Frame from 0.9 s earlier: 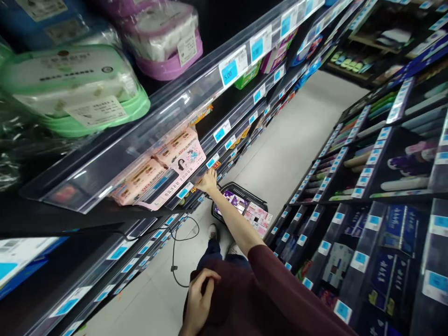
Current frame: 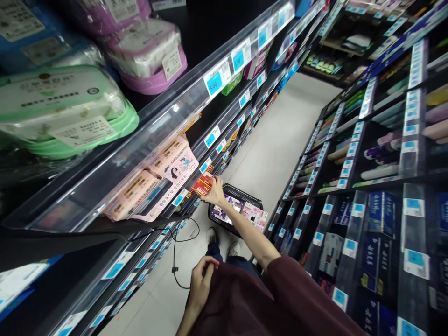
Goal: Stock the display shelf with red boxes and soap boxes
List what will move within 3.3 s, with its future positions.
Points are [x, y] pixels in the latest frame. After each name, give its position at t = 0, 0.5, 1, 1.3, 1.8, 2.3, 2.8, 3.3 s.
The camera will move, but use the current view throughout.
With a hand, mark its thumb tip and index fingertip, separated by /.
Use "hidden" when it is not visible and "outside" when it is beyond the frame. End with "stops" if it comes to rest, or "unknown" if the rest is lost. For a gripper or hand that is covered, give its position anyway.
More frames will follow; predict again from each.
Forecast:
red soap box: [204, 184] [227, 236] [278, 278] [292, 262] [293, 267] [313, 276] [304, 244] [340, 208]
red soap box: [200, 189] [218, 250] [259, 302] [256, 292] [267, 288] [300, 276] [294, 243] [328, 205]
left hand: [213, 262]/[216, 263] [226, 246]/[218, 239] [266, 298]/[251, 283] [264, 295]/[242, 270] [276, 293]/[253, 274] [295, 288]/[283, 268] [304, 246]/[283, 240] [343, 208]/[308, 209]
right hand: [201, 197]/[209, 179] [222, 264]/[231, 235] [281, 285]/[265, 265] [295, 265]/[275, 248] [299, 282]/[287, 256] [321, 286]/[308, 274] [314, 252]/[298, 243] [361, 208]/[314, 201]

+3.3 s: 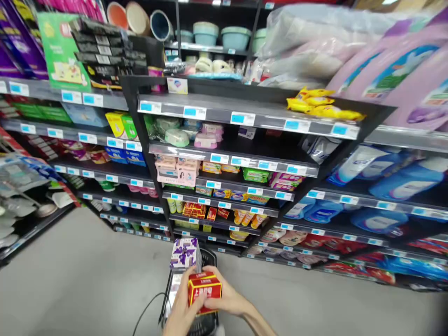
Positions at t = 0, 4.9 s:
left hand: [203, 289]/[196, 268] [232, 303]/[235, 303]
right hand: [209, 309]/[204, 271] [193, 212]/[195, 209]

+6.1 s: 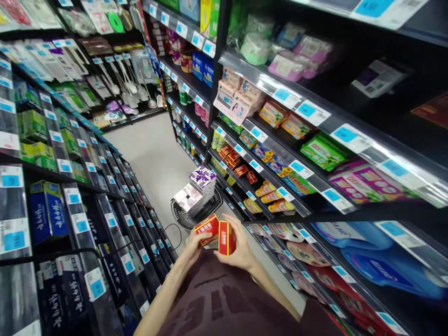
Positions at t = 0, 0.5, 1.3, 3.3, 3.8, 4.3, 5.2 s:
red soap box: [226, 238] [282, 252] [288, 249] hidden hidden [439, 108] hidden
red soap box: [207, 230] [255, 244] [283, 234] hidden hidden hidden hidden
left hand: [213, 233]/[212, 223] [259, 253]/[257, 234] [288, 247]/[277, 227] unknown
right hand: [217, 249]/[224, 218] [283, 273]/[272, 233] [291, 266]/[286, 227] unknown

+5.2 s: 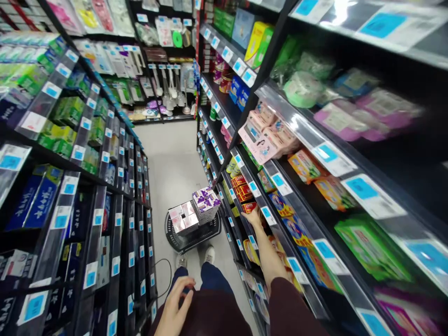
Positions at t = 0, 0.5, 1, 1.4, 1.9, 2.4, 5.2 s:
red soap box: [249, 207] [250, 208] [241, 226] [187, 278] [158, 281] [190, 301] hidden
red soap box: hidden hidden [236, 226] [178, 282] [143, 281] [171, 298] hidden
left hand: [192, 290]/[196, 285] [204, 289]/[205, 286] [202, 282]/[205, 266] [185, 285]/[186, 265] [148, 300]/[152, 266] [175, 324]/[178, 278] unknown
right hand: [243, 212]/[255, 205] [246, 209]/[250, 202] [231, 228]/[246, 219] [181, 285]/[186, 254] [149, 304]/[162, 272] [181, 321]/[193, 286] unknown

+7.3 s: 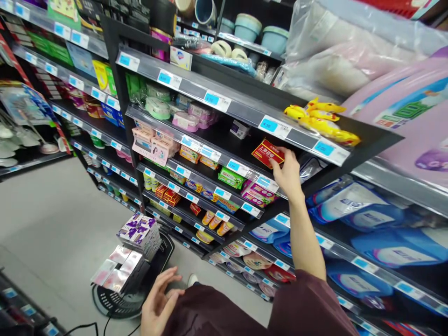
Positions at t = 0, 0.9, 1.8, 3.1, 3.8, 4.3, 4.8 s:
red soap box: [271, 153] [258, 161] hidden hidden hidden hidden hidden
purple and white soap box: hidden hidden [137, 220] [135, 224] [134, 219] [133, 217] [170, 254]
purple and white soap box: hidden hidden [125, 235] [132, 232] [131, 233] [118, 239] [131, 289]
left hand: [175, 291]/[173, 275] [159, 312]/[164, 298] [143, 237]/[129, 233] [139, 231]/[125, 232] [138, 231]/[125, 233] [127, 235]/[111, 238] [129, 283]/[121, 283]
right hand: [271, 159]/[274, 148] [255, 167]/[255, 151] [142, 220]/[133, 213] [138, 226]/[132, 223] [135, 222]/[131, 216] [133, 220]/[130, 211] [168, 242]/[163, 250]

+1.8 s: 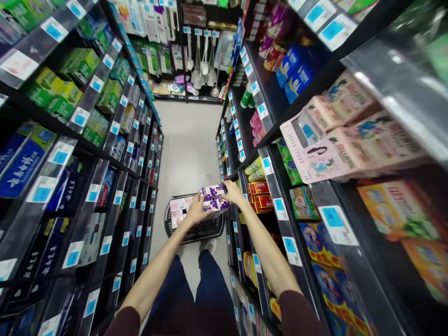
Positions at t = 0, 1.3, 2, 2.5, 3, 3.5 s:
purple and white soap box: [219, 191] [216, 188] [218, 185] [219, 184] [216, 267] [220, 289]
purple and white soap box: [204, 194] [209, 191] [208, 191] [199, 189] [173, 254] [147, 298]
left hand: [211, 211]/[207, 195] [214, 196]/[206, 186] [212, 196]/[205, 187] [205, 193]/[197, 183] [175, 251]/[175, 233] [146, 304]/[165, 262]
right hand: [222, 195]/[222, 182] [216, 192]/[215, 185] [217, 188]/[218, 179] [217, 187]/[221, 176] [224, 254]/[214, 251] [219, 297]/[236, 270]

